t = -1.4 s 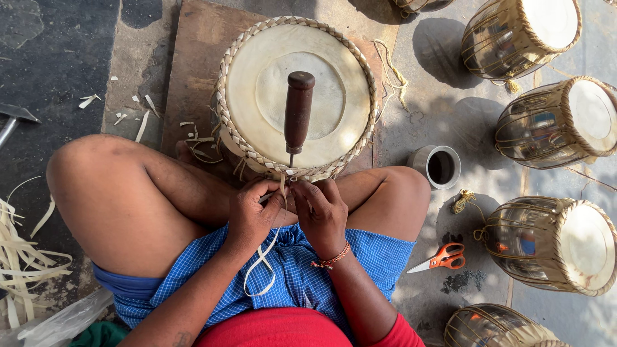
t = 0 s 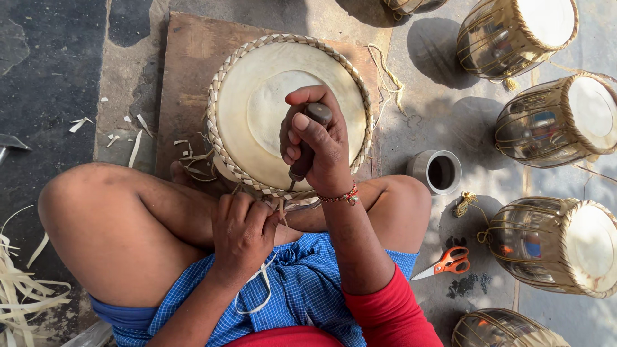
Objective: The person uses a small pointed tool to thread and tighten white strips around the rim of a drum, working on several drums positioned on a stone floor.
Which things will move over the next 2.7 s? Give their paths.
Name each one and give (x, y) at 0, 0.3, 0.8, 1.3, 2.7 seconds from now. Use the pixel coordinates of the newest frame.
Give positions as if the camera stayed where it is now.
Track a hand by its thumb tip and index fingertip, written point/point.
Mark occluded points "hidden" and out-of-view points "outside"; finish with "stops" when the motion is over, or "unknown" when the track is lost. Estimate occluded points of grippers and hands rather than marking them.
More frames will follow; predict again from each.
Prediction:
wooden-handled awl: (308, 145) (299, 144) (482, 45) (319, 244) (321, 232)
white lacing strip: (264, 273) (265, 262) (294, 219) (278, 226) (329, 139)
left hand: (279, 211)/(269, 209) (276, 206)/(297, 192) (284, 204)/(301, 193) (287, 204)/(274, 177) (278, 201)/(278, 182)
right hand: (301, 118)/(295, 102) (288, 120)/(291, 101) (465, 94)/(434, 68) (325, 236)/(316, 220) (324, 159)/(328, 146)

